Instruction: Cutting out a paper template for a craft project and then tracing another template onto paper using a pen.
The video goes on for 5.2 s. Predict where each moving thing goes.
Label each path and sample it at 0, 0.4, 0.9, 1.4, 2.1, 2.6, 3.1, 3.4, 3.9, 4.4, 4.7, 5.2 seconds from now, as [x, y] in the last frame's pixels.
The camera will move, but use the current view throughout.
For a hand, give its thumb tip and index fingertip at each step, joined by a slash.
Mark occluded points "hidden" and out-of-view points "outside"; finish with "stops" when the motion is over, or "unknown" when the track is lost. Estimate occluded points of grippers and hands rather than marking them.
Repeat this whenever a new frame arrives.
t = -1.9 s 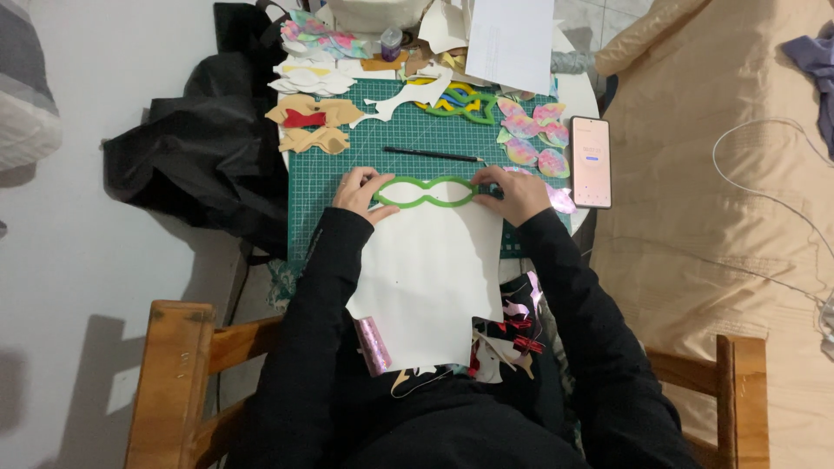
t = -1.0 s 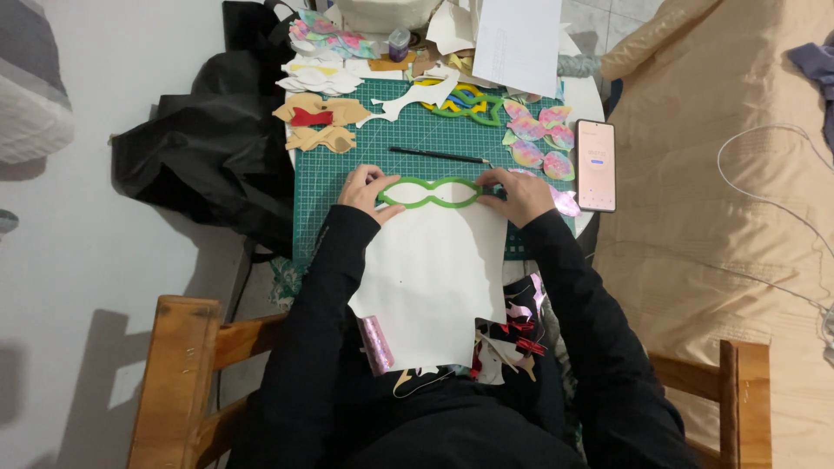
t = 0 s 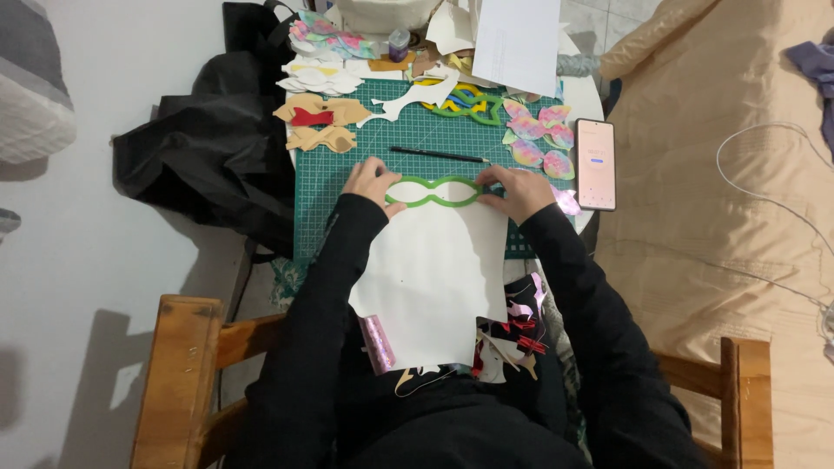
black pencil: [439, 154] [439, 154] [441, 153] [442, 147] [457, 173] [437, 184] [434, 185] [441, 182] [472, 159] [482, 158] [485, 162] [444, 182]
left hand: [402, 205]/[398, 180] [406, 206]/[406, 179] [411, 205]/[408, 174] stops
right hand: [476, 201]/[480, 181] [478, 197]/[473, 183] [470, 163]/[473, 151] [465, 159]/[473, 147] [416, 179]/[435, 172] [403, 185]/[420, 181] [401, 187]/[414, 183] [406, 188]/[421, 182] [434, 182]/[448, 171] [448, 177]/[460, 169] [443, 173]/[455, 167] [407, 189]/[421, 180]

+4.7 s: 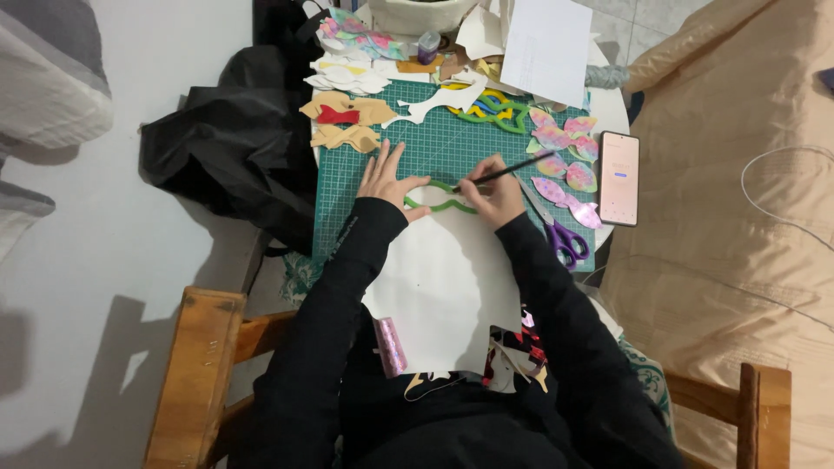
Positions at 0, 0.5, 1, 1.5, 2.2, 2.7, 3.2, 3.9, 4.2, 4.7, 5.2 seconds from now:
black pencil: [504, 171] [462, 189] [470, 191] [499, 201] [510, 209] [511, 203] [511, 203] [517, 191] [515, 191] [524, 197] [540, 201]
left hand: [431, 210]/[429, 178] [430, 211]/[429, 179] [429, 213]/[430, 179] [432, 211]/[430, 179] [429, 211]/[428, 180] [466, 210]/[466, 180] [468, 208]/[471, 182] stops
right hand: [461, 180]/[474, 174] [425, 195]/[439, 186] [434, 193]/[448, 188] [459, 196]/[475, 194] [480, 209]/[487, 182] [480, 208]/[490, 182] [484, 201]/[485, 177] [474, 188]/[495, 185] [476, 188]/[497, 186] [490, 188]/[507, 188] [510, 195]/[523, 196]

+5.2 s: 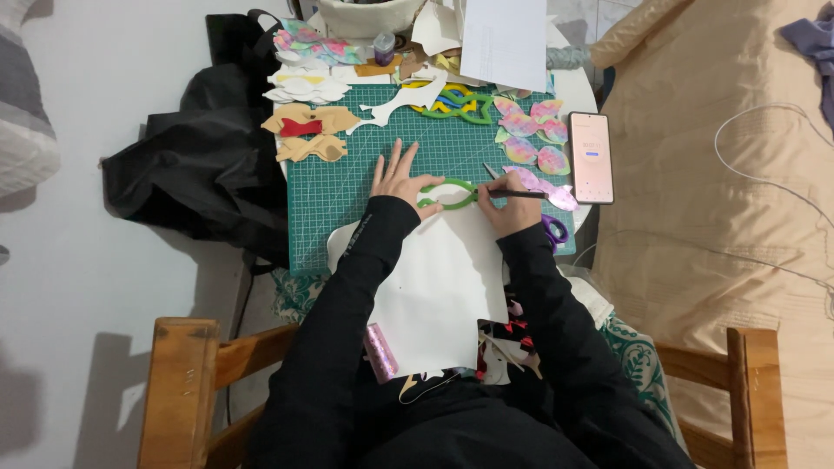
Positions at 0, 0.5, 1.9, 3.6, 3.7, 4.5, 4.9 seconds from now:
green double-oval bow template: [427, 195] [427, 195] [428, 196] outside stops
black pencil: [509, 193] [508, 190] [504, 169] hidden outside [508, 104] [558, 157]
green notched bow-tail template: [460, 108] [460, 108] [460, 108] [460, 108] [460, 108] [461, 109] [495, 150]
left hand: [442, 208]/[443, 180] [442, 208]/[442, 181] [443, 208]/[441, 182] [416, 279]/[394, 236] stops

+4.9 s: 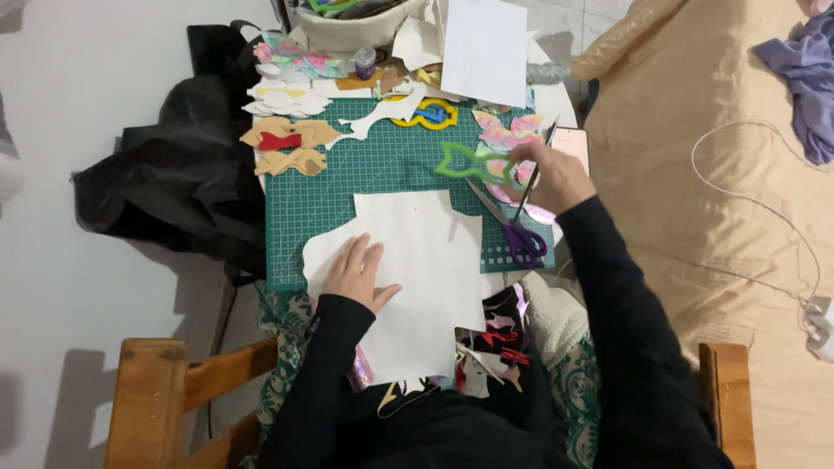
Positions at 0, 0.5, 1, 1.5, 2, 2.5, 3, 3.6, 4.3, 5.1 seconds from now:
black pencil: [536, 172] [497, 223] [500, 234] [502, 235] [502, 239] [502, 239] [500, 250] [518, 236] [513, 230] [512, 231]
green notched bow-tail template: [476, 164] [439, 227] [444, 228] stops
left hand: [401, 290]/[379, 247] [417, 259]/[397, 216] [426, 241]/[414, 209] stops
right hand: [498, 193]/[509, 157] [466, 244]/[472, 216] [471, 249]/[480, 220] [471, 251]/[478, 219] [472, 252]/[480, 220] [473, 254]/[482, 222] [472, 255]/[475, 230] [474, 251]/[488, 218] [473, 248]/[481, 217] [472, 249]/[481, 219]

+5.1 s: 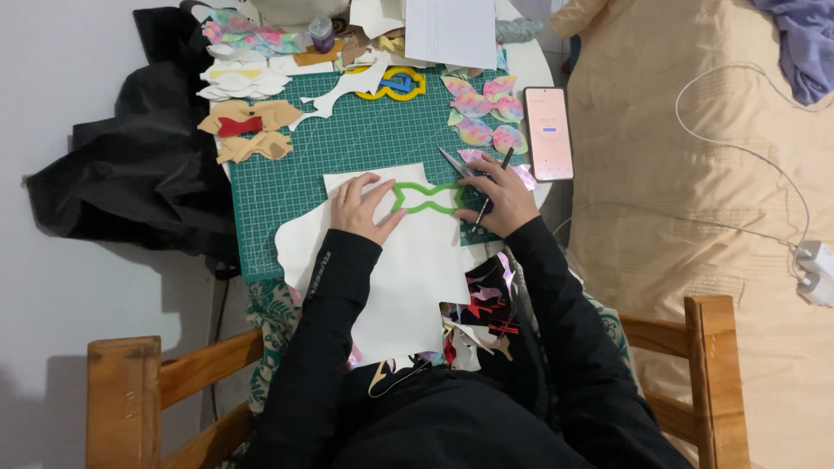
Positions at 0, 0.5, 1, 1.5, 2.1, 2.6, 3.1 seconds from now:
black pencil: [493, 191] [491, 192] [493, 189] [494, 190] [508, 197] [464, 190] [460, 190]
right hand: [453, 214]/[460, 182] [453, 215]/[458, 183] [456, 213]/[462, 178] [455, 218]/[461, 183] [477, 175]/[474, 169] [426, 189]/[446, 185] [426, 188]/[442, 187]

